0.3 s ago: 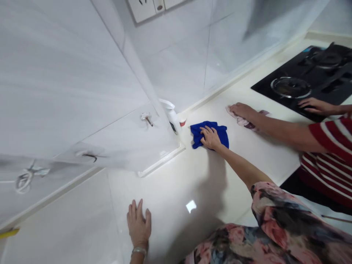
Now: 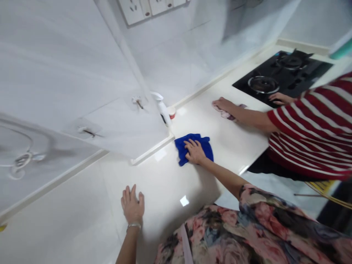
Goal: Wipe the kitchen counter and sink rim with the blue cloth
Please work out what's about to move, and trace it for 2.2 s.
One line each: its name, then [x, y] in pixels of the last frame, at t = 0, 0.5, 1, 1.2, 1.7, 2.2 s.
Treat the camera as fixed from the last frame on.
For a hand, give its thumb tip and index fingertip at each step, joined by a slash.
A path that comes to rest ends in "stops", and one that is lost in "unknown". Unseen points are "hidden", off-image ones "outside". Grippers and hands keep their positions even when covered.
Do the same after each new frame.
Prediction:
blue cloth: [194, 149] [208, 183] [221, 145] [200, 144] [188, 197] [202, 158]
right hand: [187, 155]/[184, 149] [204, 190]/[198, 181] [212, 144]/[216, 134] [191, 146]/[194, 135] [187, 206]/[177, 194] [193, 164]/[193, 151]

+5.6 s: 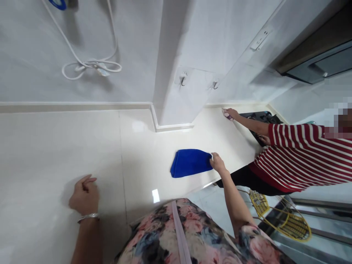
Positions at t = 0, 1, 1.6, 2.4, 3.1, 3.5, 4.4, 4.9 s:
blue cloth: [191, 162] [187, 148] [180, 151] [185, 145] [191, 148] [167, 148] [173, 174] [161, 174]
left hand: [86, 182]/[88, 174] [85, 182]/[87, 176] [84, 182]/[87, 176] [86, 182]/[88, 177] [87, 182]/[89, 177] [94, 174]/[97, 171] [143, 189]/[144, 183] [170, 177]/[166, 164]
right hand: [208, 154]/[207, 151] [183, 143]/[184, 137] [173, 148]/[172, 140] [176, 141]/[181, 132] [185, 143]/[188, 135] [157, 144]/[160, 136] [162, 181]/[155, 170] [195, 179]/[188, 177]

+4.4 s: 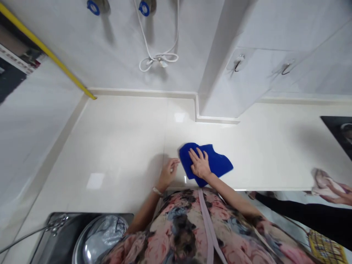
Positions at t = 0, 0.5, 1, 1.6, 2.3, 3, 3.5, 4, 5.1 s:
blue cloth: [204, 163] [194, 159] [157, 153] [163, 122] [183, 112] [183, 131] [183, 134] hidden [191, 104]
left hand: [177, 164]/[178, 160] [201, 164]/[200, 151] [164, 156]/[160, 146] [170, 124]/[164, 116] [190, 118]/[189, 110] [194, 140]/[192, 129] [184, 133]/[185, 134] unknown
right hand: [193, 165]/[188, 153] [227, 175]/[220, 171] [231, 173]/[226, 169] stops

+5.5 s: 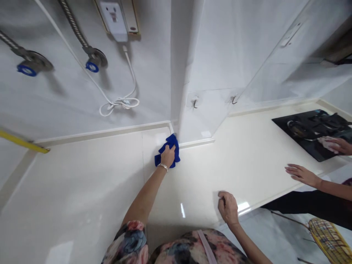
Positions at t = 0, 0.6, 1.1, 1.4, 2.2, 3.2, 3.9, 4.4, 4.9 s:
blue cloth: [168, 152] [191, 195] outside outside [172, 188] [200, 195] [140, 179] [151, 170] [155, 142]
left hand: [173, 152]/[176, 149] [196, 207]/[195, 201] outside [86, 263]/outside [187, 191]/[178, 182] [216, 216]/[214, 199] [156, 179]/[144, 166] [168, 168]/[165, 159] [167, 139]/[168, 133]
right hand: [223, 199]/[219, 197] [227, 200]/[224, 197] [226, 202]/[223, 197] [225, 201]/[221, 197] [298, 212]/[286, 202] [224, 204]/[220, 206] [225, 203]/[221, 206] [225, 204]/[221, 207] [224, 207]/[221, 209]

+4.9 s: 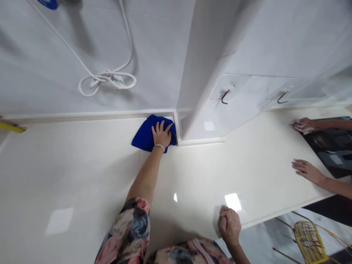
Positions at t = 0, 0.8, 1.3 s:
blue cloth: [155, 133] [155, 129] [160, 156]
left hand: [170, 132]/[171, 124] [168, 123]/[171, 119] [178, 160]/[178, 148]

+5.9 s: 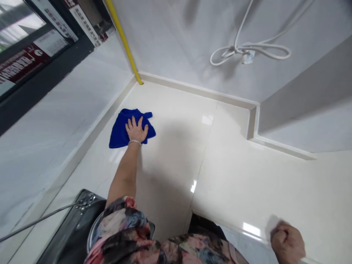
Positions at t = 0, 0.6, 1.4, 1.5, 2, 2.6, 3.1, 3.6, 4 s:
blue cloth: [131, 128] [218, 171] [196, 151] [187, 146] [210, 147] [227, 115] [227, 114] [228, 152] [241, 180]
left hand: [147, 125]/[141, 117] [232, 185]/[235, 168] [208, 158]/[206, 147] [199, 149]/[195, 138] [225, 155]/[225, 143] [245, 119]/[246, 113] [246, 118]/[246, 111] [237, 167]/[246, 158] [245, 183]/[249, 173]
right hand: [278, 231]/[278, 231] [277, 224]/[273, 223] [283, 225]/[276, 223] [283, 225]/[276, 223] [279, 225]/[273, 222] [277, 226]/[273, 226] [281, 225]/[275, 224] stops

